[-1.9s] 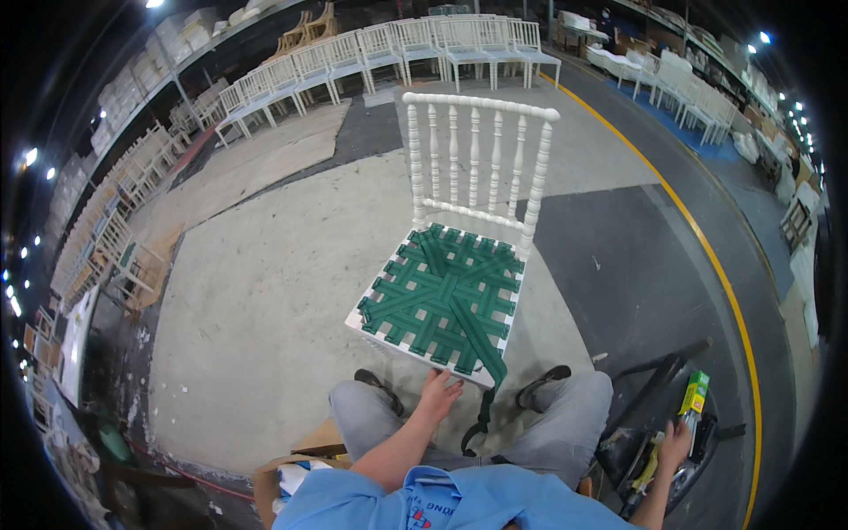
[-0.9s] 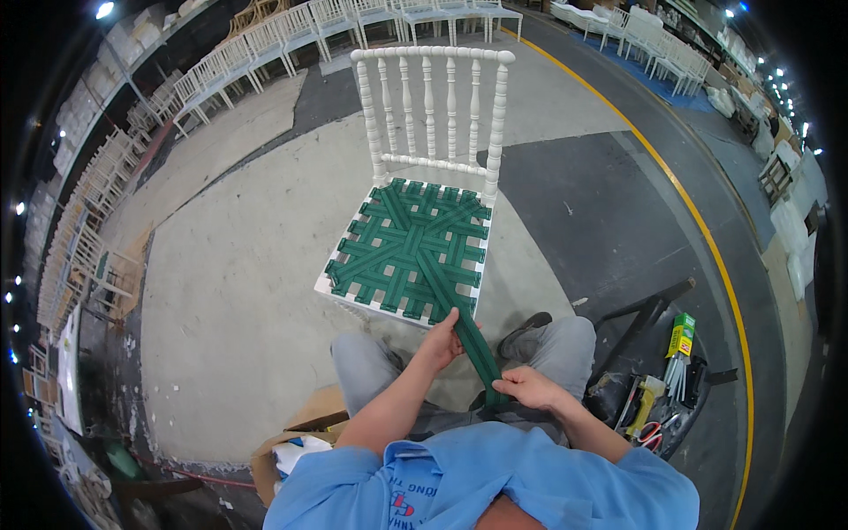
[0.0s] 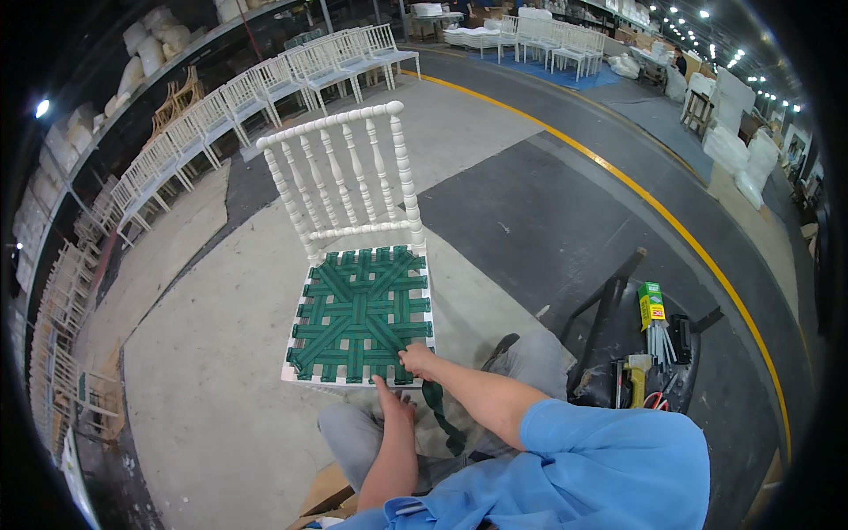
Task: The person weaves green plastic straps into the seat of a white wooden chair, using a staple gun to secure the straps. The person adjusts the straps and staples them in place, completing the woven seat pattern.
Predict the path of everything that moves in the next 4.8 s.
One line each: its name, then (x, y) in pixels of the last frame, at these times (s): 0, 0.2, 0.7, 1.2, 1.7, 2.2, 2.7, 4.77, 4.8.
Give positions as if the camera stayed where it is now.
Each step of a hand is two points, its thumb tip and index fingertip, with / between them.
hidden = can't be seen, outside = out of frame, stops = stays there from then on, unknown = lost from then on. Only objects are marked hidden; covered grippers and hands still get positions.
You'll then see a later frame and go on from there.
green webbing strap: (429, 390) (436, 386) (427, 380) (433, 363) (449, 375) (447, 374) (430, 365) (433, 353) (432, 352)
yellow pneumatic staple gun: (635, 382) (635, 382) (635, 382) (635, 382) (635, 382) (635, 382) (635, 382) (431, 337) (430, 335)
left hand: (376, 374)/(395, 382) (365, 361)/(382, 347) (359, 356)/(375, 349) (368, 352)/(385, 368) (368, 354)/(384, 367) (369, 354)/(385, 363) (446, 364)/(441, 383) (444, 363)/(441, 376) (444, 363)/(442, 376)
right hand: (393, 351)/(396, 362) (397, 348)/(404, 352) (392, 346)/(399, 344) (440, 372)/(446, 385) (460, 386)/(467, 397) (457, 386)/(464, 392) (443, 383)/(446, 383) (413, 340)/(422, 338) (413, 340)/(423, 337)

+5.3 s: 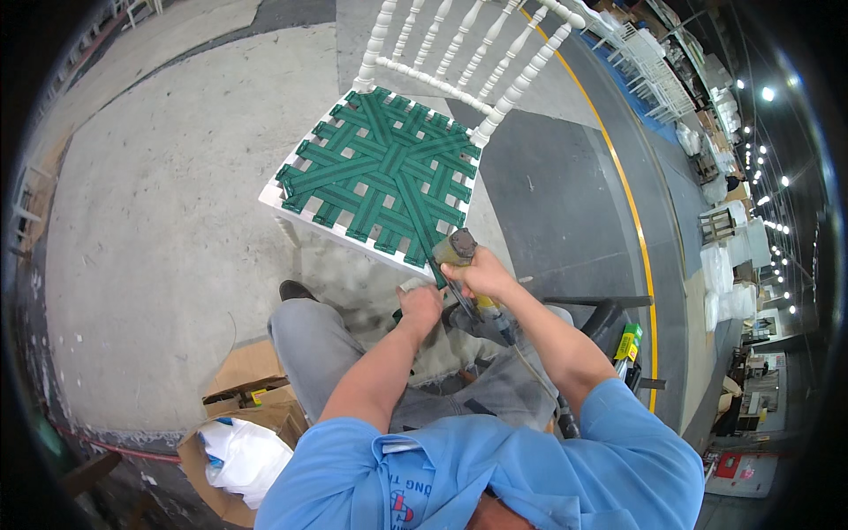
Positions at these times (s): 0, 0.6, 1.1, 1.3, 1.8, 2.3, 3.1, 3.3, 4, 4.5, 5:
green webbing strap: (435, 270) (399, 289) (412, 287) (408, 285) (408, 283) (374, 315) (399, 310) (402, 308) (393, 296) (394, 299) (413, 355)
yellow pneumatic staple gun: (466, 270) (507, 275) (475, 267) (473, 268) (476, 268) (634, 368) (612, 398) stops
red-handled scissors: (604, 422) (604, 422) (604, 422) (604, 422) (604, 422) (604, 422) (585, 426) (590, 433) (481, 260) (451, 261) (605, 334)
left hand: (445, 290)/(432, 297) (420, 224)/(428, 232) (425, 219)/(434, 227) (421, 218)/(431, 226) (420, 217)/(429, 223) (422, 267)/(414, 256) (435, 259)/(433, 262) (435, 254)/(437, 261) (432, 229)/(434, 241) (431, 231)/(432, 237) (386, 278)/(379, 284)
right hand: (444, 268)/(450, 266) (484, 266)/(486, 266) (450, 261)/(456, 263) (447, 265)/(453, 266) (451, 264)/(455, 264) (635, 346)/(628, 349) (582, 428)/(600, 427) (588, 432)/(589, 427) (482, 281)/(481, 253) (464, 274)/(456, 259) (586, 324)/(600, 315)

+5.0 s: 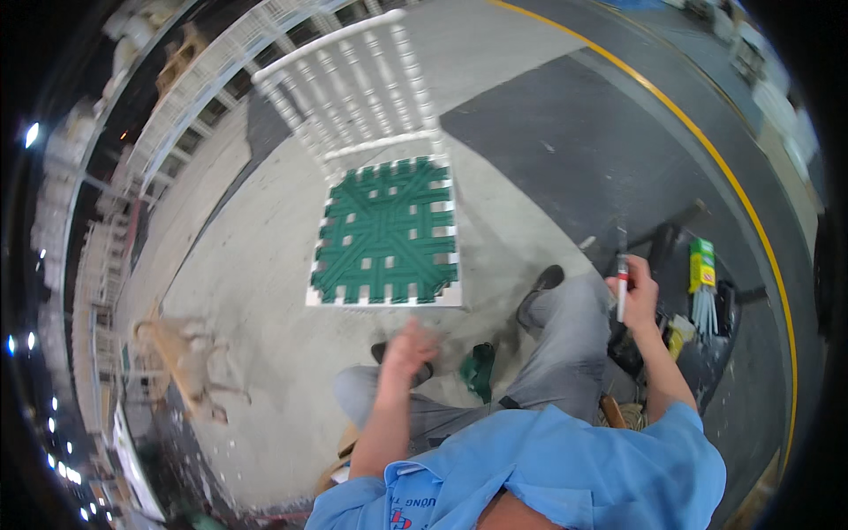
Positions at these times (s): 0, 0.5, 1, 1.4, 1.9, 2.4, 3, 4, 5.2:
white wooden chair with green woven seat: (384, 196) (381, 208) (411, 240) (251, 341) (338, 328) (382, 295) (403, 267) (387, 212) (387, 212)
red-handled scissors: (621, 281) (694, 376) hidden hidden hidden hidden hidden hidden hidden
white fabric sheet: hidden hidden hidden hidden (373, 491) (373, 491) (379, 492) (374, 390) (350, 194)
left hand: (414, 318)/(422, 321) (367, 295)/(387, 292) (456, 346)/(468, 344) (365, 469)/(367, 474) outside (390, 488)/(390, 492) (378, 508)/(381, 504) (333, 384)/(332, 379) (259, 273)/(258, 255)
right hand: (606, 276)/(621, 258) (699, 371)/(704, 373) (707, 325)/(723, 315) (568, 243)/(570, 219) (476, 298)/(469, 282) (489, 292)/(485, 282) (494, 297)/(491, 289) (395, 343)/(389, 339) (480, 145)/(474, 145)

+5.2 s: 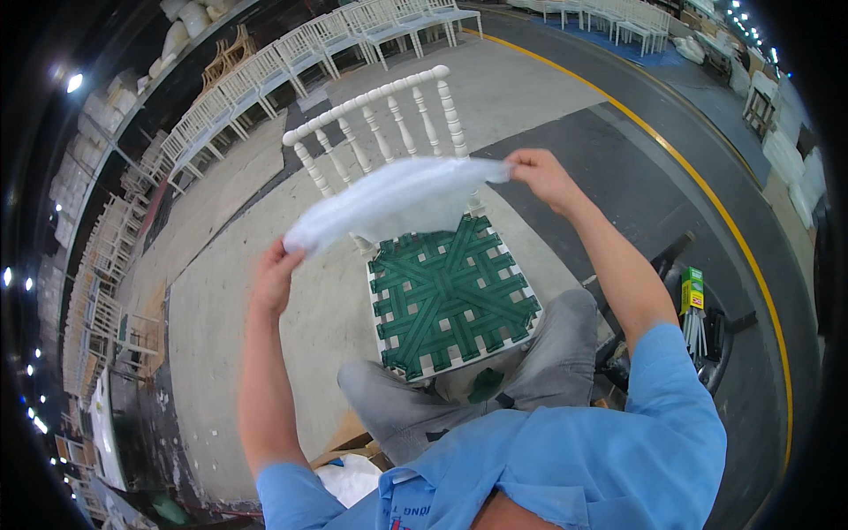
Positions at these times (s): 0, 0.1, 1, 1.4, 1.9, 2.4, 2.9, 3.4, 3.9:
white fabric sheet: (398, 196) (410, 219) (447, 293) (442, 297) (445, 303) (452, 302) (450, 299) (444, 286) (434, 291)
left hand: (303, 248)/(304, 234) (323, 281)/(324, 264) (368, 341)/(371, 335) (383, 332)/(374, 337) (371, 331)/(369, 334) (379, 337)/(377, 337) (373, 324)/(380, 332) (379, 302)/(363, 296) (513, 312)/(507, 287)
right hand: (509, 172)/(503, 173) (521, 201)/(513, 201) (533, 282)/(535, 279) (504, 267)/(511, 257) (523, 264)/(521, 276) (535, 307)/(541, 301) (526, 303)/(526, 307) (510, 287)/(515, 293) (620, 277)/(618, 272)

